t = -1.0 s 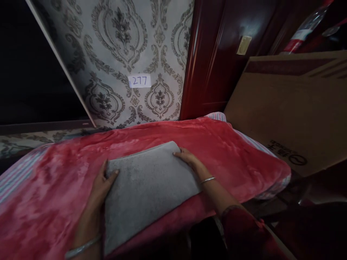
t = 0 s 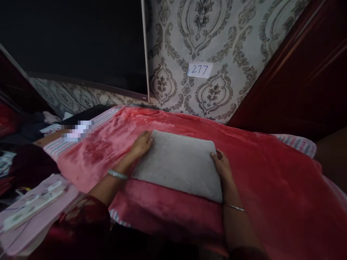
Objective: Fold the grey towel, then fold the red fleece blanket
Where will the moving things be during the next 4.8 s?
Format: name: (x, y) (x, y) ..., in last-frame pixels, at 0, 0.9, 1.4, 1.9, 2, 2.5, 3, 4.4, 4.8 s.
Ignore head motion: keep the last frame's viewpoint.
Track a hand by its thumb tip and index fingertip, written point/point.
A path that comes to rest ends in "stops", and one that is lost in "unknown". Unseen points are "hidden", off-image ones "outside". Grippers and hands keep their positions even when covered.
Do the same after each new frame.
left hand: (152, 141)/(153, 134) (160, 165)/(161, 153) (151, 148)/(150, 141) (154, 138)/(153, 129) (153, 136)/(155, 127) (156, 135)/(160, 130) (179, 142)/(182, 136) (173, 142)/(174, 134) (157, 133)/(163, 128)
right hand: (211, 153)/(213, 149) (208, 175)/(212, 165) (215, 165)/(221, 158) (206, 148)/(207, 146) (207, 148)/(207, 146) (209, 154)/(211, 150) (206, 147)/(213, 139) (197, 150)/(204, 145) (181, 143)/(186, 136)

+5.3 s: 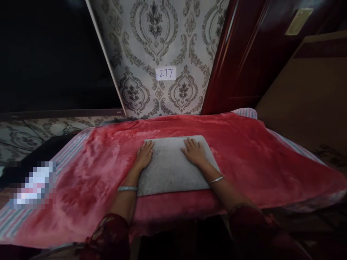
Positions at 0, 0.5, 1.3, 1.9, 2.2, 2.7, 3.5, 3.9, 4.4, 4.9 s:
left hand: (151, 150)/(153, 143) (155, 153)/(155, 144) (164, 169)/(164, 157) (166, 181)/(164, 167) (165, 182)/(163, 168) (152, 174)/(152, 162) (162, 150)/(161, 142) (162, 150)/(161, 143) (151, 141)/(151, 139) (150, 140)/(149, 141)
right hand: (182, 149)/(184, 141) (186, 158)/(186, 148) (213, 171)/(211, 159) (197, 187)/(196, 172) (201, 179)/(197, 167) (156, 171)/(154, 159) (168, 152)/(167, 143) (193, 144)/(196, 137) (201, 138)/(200, 138) (199, 137)/(200, 138)

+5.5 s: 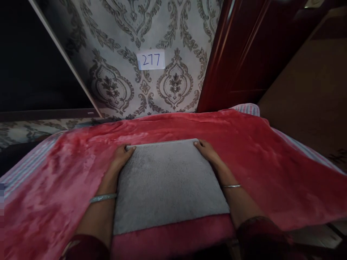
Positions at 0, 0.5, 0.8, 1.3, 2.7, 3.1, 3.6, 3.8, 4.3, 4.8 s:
left hand: (134, 147)/(131, 148) (130, 142)/(127, 144) (135, 145)/(132, 143) (135, 147)/(133, 147) (134, 147)/(131, 149) (129, 144)/(129, 139) (150, 156)/(149, 146) (151, 157)/(149, 146) (148, 157)/(145, 144) (154, 183)/(153, 167)
right hand: (194, 143)/(192, 143) (197, 140)/(195, 133) (195, 139)/(192, 135) (195, 143)/(192, 139) (194, 140)/(196, 142) (195, 139)/(194, 135) (183, 153)/(180, 142) (183, 152)/(181, 141) (179, 155)/(178, 142) (185, 180)/(184, 163)

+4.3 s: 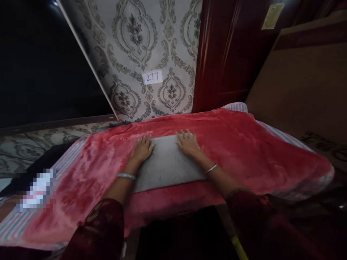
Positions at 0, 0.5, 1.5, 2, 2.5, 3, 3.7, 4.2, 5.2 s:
grey towel: (168, 160) (168, 160) (168, 159) (168, 161) (165, 149) (169, 166) stops
left hand: (153, 146)/(151, 137) (158, 164)/(157, 153) (140, 160)/(133, 153) (140, 144)/(139, 146) (137, 125)/(135, 128) (129, 189)/(136, 184) (159, 152)/(157, 144) stops
right hand: (176, 143)/(176, 135) (181, 160)/(181, 150) (198, 156)/(202, 147) (191, 140)/(189, 139) (188, 125)/(187, 124) (212, 175)/(204, 172) (163, 153)/(162, 145) (183, 148)/(188, 141) (186, 145)/(189, 139)

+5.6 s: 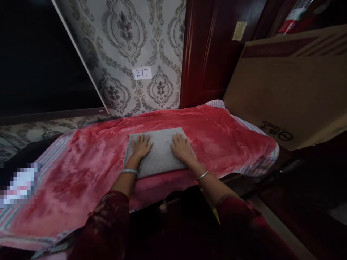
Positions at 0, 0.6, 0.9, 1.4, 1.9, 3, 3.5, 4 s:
left hand: (151, 143)/(148, 136) (150, 155)/(149, 147) (149, 155)/(147, 148) (131, 155)/(126, 151) (131, 152)/(123, 147) (128, 152)/(128, 145) (152, 151)/(150, 143) (152, 150)/(149, 142)
right hand: (172, 143)/(173, 135) (179, 155)/(182, 146) (185, 155)/(186, 146) (188, 148)/(190, 142) (185, 144)/(187, 136) (181, 138)/(181, 132) (168, 151)/(169, 142) (170, 142)/(169, 135)

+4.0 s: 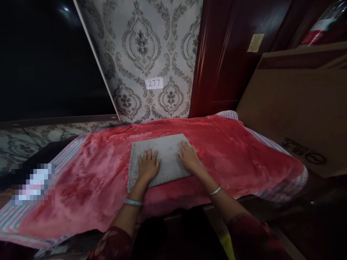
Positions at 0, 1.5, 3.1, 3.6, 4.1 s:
grey towel: (161, 160) (161, 160) (164, 160) (163, 159) (165, 167)
left hand: (159, 160)/(156, 151) (152, 147)/(150, 142) (140, 156)/(139, 156) (142, 155)/(139, 152) (142, 163)/(140, 161)
right hand: (178, 153)/(178, 145) (178, 140)/(179, 136) (188, 145)/(189, 143) (185, 142)/(186, 145) unknown

